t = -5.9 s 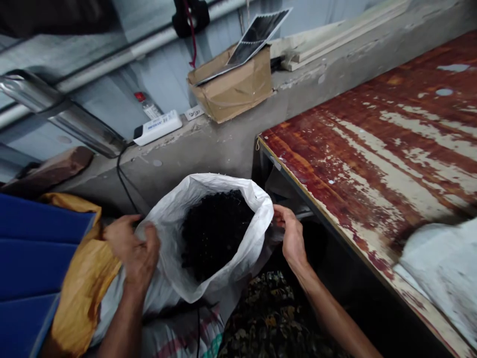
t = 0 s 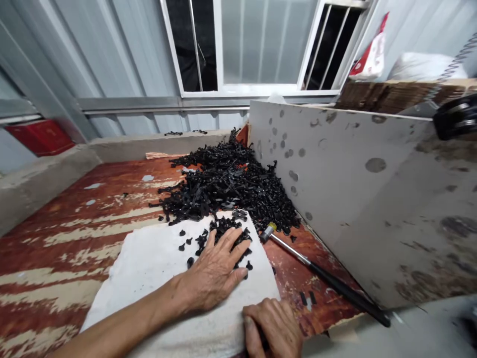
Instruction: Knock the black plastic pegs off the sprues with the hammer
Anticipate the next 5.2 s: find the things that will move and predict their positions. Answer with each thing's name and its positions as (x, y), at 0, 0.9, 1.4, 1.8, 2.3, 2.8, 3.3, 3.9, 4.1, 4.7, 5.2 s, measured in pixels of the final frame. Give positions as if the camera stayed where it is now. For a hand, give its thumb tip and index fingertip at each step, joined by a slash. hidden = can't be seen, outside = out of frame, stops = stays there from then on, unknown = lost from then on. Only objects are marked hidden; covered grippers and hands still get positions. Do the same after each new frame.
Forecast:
black cross-shaped plastic sprue: hidden hidden hidden (170, 193) (157, 261) (157, 305) (135, 305) (129, 346) (128, 343) (120, 330) (113, 319)
small pile of black plastic pegs: (224, 244) (221, 250) (221, 250) (221, 250) (221, 250) (221, 250) (221, 250) (221, 250) (221, 250) (217, 254) (220, 245)
left hand: (240, 270)/(249, 246) (205, 177)/(203, 170) (201, 200)/(198, 191) (181, 188)/(176, 186) (169, 249)/(162, 243) (155, 296)/(158, 291) (137, 305)/(158, 298) (135, 347)/(151, 345) (139, 332)/(146, 328) (134, 313)/(134, 318) (127, 301)/(125, 311)

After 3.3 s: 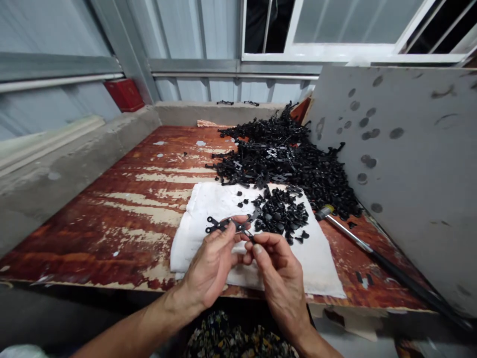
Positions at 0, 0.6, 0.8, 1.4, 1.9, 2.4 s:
black cross-shaped plastic sprue: (231, 227) (225, 253) (222, 251) (213, 242) (207, 234) (199, 230)
small pile of black plastic pegs: (279, 213) (279, 213) (279, 213) (275, 216) (279, 209) (264, 214)
left hand: (241, 225)/(245, 228) (240, 252)/(235, 259) (235, 245)/(229, 247) (225, 234)/(218, 239) (219, 224)/(210, 233) (207, 222)/(200, 223)
right hand: (256, 243)/(255, 242) (236, 269)/(229, 248) (253, 255)/(237, 247) (258, 209)/(254, 200) (228, 226)/(236, 201) (247, 217)/(245, 198)

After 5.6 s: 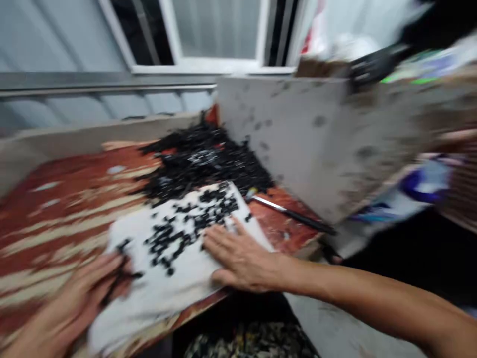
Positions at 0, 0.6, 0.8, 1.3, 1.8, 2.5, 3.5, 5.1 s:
black cross-shaped plastic sprue: hidden (112, 299) (110, 308) (115, 307) (118, 306) (117, 309) (116, 311) (112, 323)
right hand: (206, 278)/(199, 243) (176, 291)/(169, 265) (170, 291)/(167, 268) (170, 266)/(166, 266) (169, 260)/(175, 264) (199, 254)/(193, 258) (201, 256)/(197, 259) unknown

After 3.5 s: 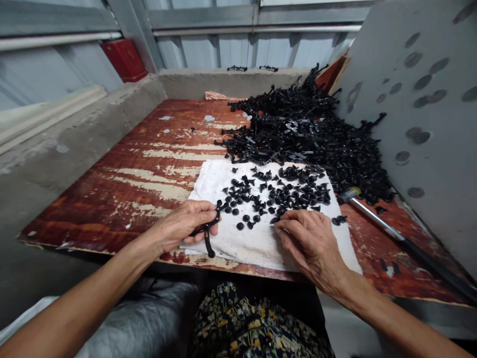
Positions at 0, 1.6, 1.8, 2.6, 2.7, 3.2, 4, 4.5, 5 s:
yellow-faced hammer with black handle: (406, 245) hidden hidden (278, 231) (286, 228) (277, 230) (259, 220) (261, 226) (304, 244)
black cross-shaped plastic sprue: (207, 228) (204, 235) (204, 228) (203, 225) (202, 225) (202, 226) (221, 237) (211, 231) (210, 212)
left hand: (229, 216)/(216, 222) (218, 222)/(209, 230) (217, 218)/(209, 223) (216, 217)/(210, 221) (216, 217)/(209, 221) (216, 218)/(209, 222) (229, 239)/(215, 250) (229, 222)/(218, 226) (228, 208)/(215, 210)

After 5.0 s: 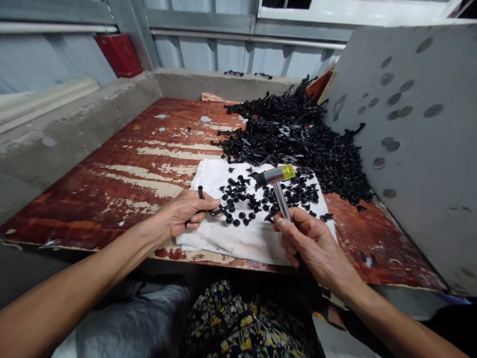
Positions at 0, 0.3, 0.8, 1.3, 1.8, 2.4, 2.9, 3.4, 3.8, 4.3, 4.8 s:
yellow-faced hammer with black handle: (296, 239) (297, 241) (296, 241) (289, 234) (281, 230) (279, 231) (299, 240) (300, 239) (300, 239) (299, 240) (292, 249)
black cross-shaped plastic sprue: (209, 209) (210, 207) (211, 207) (211, 204) (212, 203) (213, 205) (226, 245) (228, 245) (228, 245) (226, 244) (223, 242)
left hand: (226, 204)/(213, 206) (223, 202)/(215, 205) (223, 202)/(216, 205) (222, 200)/(215, 201) (223, 200)/(215, 201) (222, 198)/(214, 202) (241, 230)/(224, 244) (245, 229)/(222, 243) (243, 228)/(223, 243) (239, 228)/(220, 244) (233, 229)/(217, 242)
right hand: (274, 216)/(280, 227) (277, 221)/(279, 230) (278, 221)/(279, 231) (279, 229)/(260, 202) (283, 239)/(257, 201) (279, 237)/(251, 205) (288, 232)/(273, 207) (289, 230)/(273, 205) (288, 230)/(274, 205) (287, 231)/(273, 205) (288, 251)/(262, 217)

